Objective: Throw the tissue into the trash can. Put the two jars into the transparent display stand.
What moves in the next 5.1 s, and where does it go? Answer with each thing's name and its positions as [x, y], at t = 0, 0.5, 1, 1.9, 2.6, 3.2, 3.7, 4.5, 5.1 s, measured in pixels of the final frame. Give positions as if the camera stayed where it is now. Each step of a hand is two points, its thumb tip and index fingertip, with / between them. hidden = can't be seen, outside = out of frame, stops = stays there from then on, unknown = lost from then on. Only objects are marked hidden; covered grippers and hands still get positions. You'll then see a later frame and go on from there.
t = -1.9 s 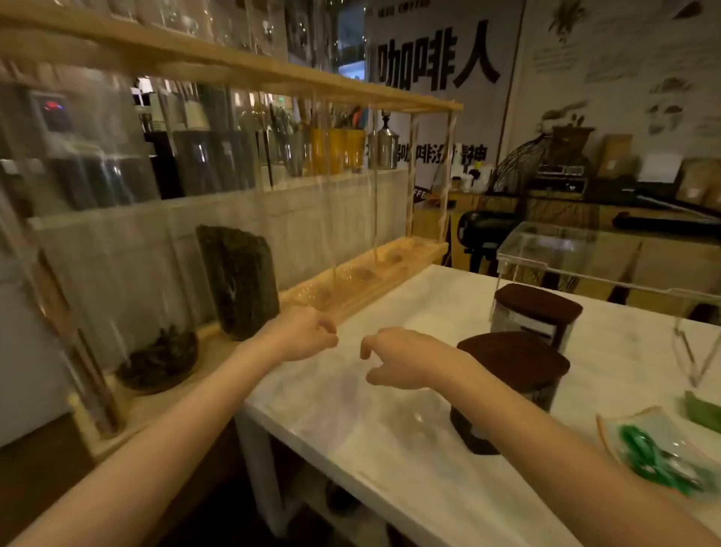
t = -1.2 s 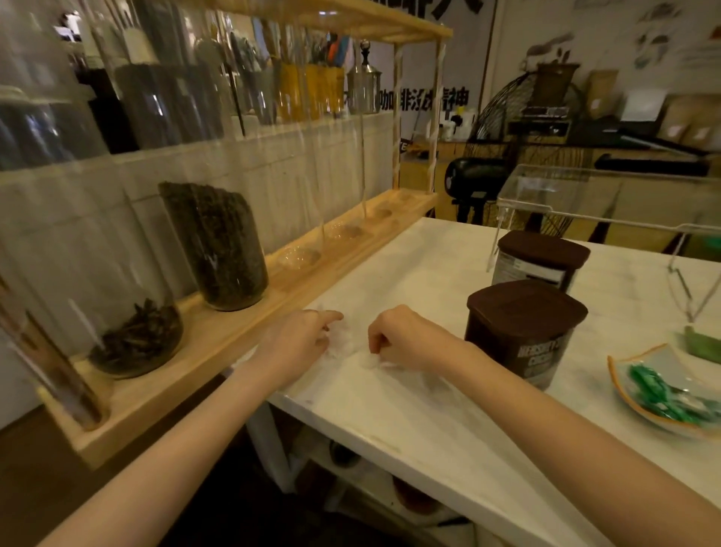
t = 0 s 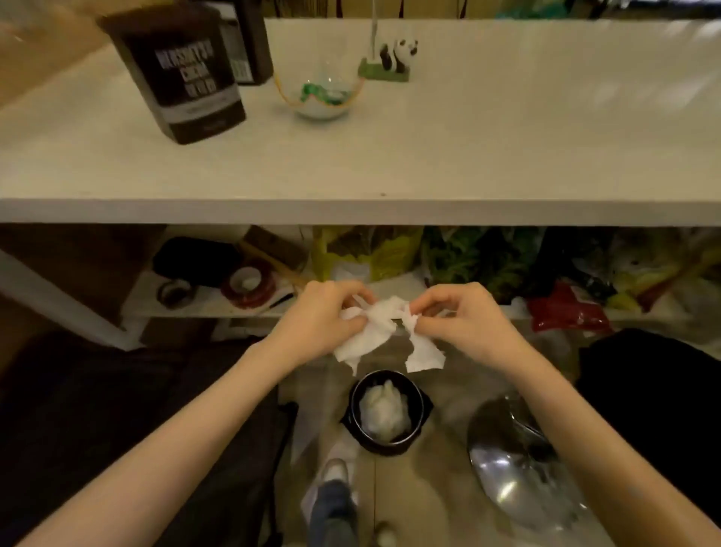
white crumpled tissue: [388, 325] [392, 401] [385, 411] [396, 402] hidden hidden hidden hidden hidden
brown Hershey's cocoa jar: [180, 73] [180, 73] [180, 73] [180, 73] [180, 73] [179, 69] outside outside outside
left hand: [367, 315]/[378, 300] [376, 397]/[379, 395] [381, 417]/[380, 410] [391, 341]/[382, 328] [228, 76]/[196, 8] [175, 98]/[153, 38] outside outside outside
right hand: [410, 324]/[405, 319] [426, 410]/[420, 406] [397, 421]/[391, 420] [421, 346]/[421, 340] [296, 119]/[298, 102] [207, 80]/[198, 43] outside outside outside

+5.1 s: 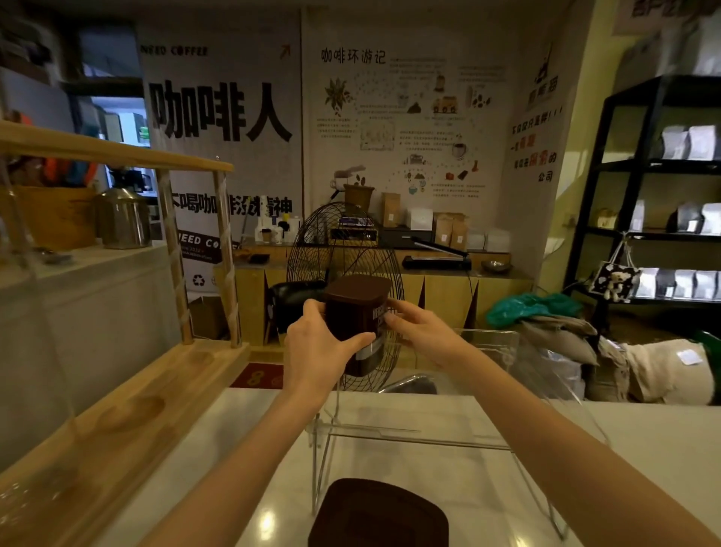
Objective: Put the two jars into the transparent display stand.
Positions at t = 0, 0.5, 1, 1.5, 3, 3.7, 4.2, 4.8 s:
brown Hershey's cocoa jar: [379, 520] [379, 520] [379, 520] [379, 520] [385, 474] [438, 343] [428, 339] [409, 326]
left hand: [375, 333]/[332, 309] [364, 333]/[331, 308] [354, 351]/[320, 300] [293, 454]/[279, 381] [462, 521]/[366, 398] [457, 347]/[442, 323] [437, 337]/[426, 322] [416, 322]/[393, 334]
right hand: [384, 316]/[378, 300] [382, 307]/[375, 304] [388, 319]/[384, 310] [452, 447]/[436, 419] outside/[421, 436] [448, 370]/[465, 318] [443, 357]/[443, 327] [429, 354]/[431, 324]

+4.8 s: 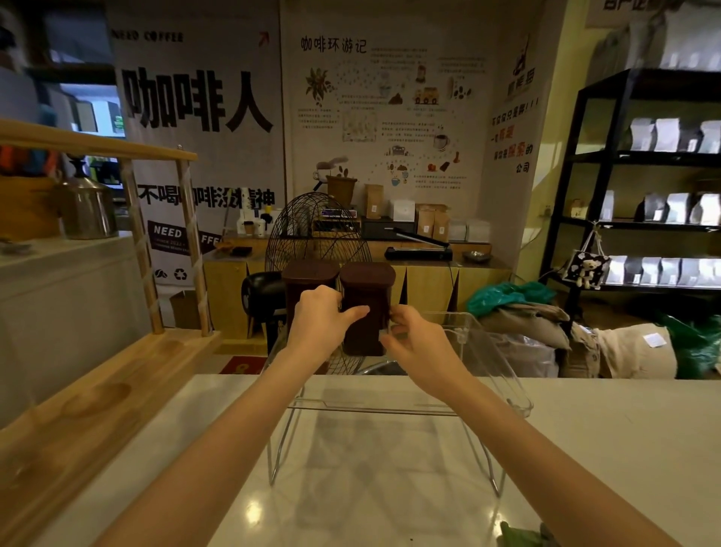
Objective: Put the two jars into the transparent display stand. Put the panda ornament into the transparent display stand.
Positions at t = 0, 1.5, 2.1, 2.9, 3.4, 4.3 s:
panda ornament on green base: [526, 536] outside [553, 539] [514, 340] [459, 312] [459, 321]
left hand: [368, 303]/[348, 315] outside/[554, 515] outside/[510, 546] [494, 363]/[486, 338] [442, 328]/[435, 314] [445, 333]/[433, 338]
right hand: [379, 332]/[383, 305] outside/[560, 494] outside/[560, 506] [535, 339]/[517, 305] [470, 308]/[469, 287] [465, 318]/[468, 291]

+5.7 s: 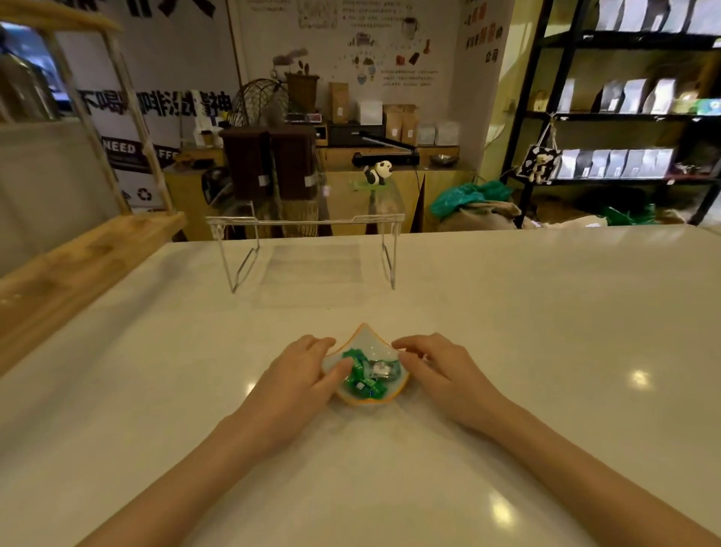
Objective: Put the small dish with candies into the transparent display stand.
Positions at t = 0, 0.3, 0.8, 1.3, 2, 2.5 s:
small orange-rimmed dish with green candies: [367, 369] [367, 369] [381, 329] [374, 185] [371, 183] [369, 181]
left hand: [347, 357]/[337, 334] [329, 354]/[335, 383] [345, 330]/[359, 338] [348, 190]/[358, 189] [356, 184]/[361, 194] [355, 184]/[360, 195]
right hand: [400, 351]/[386, 343] [402, 351]/[388, 345] [411, 306]/[396, 307] [400, 165]/[390, 166] [389, 169]/[390, 174] [394, 172]/[394, 168]

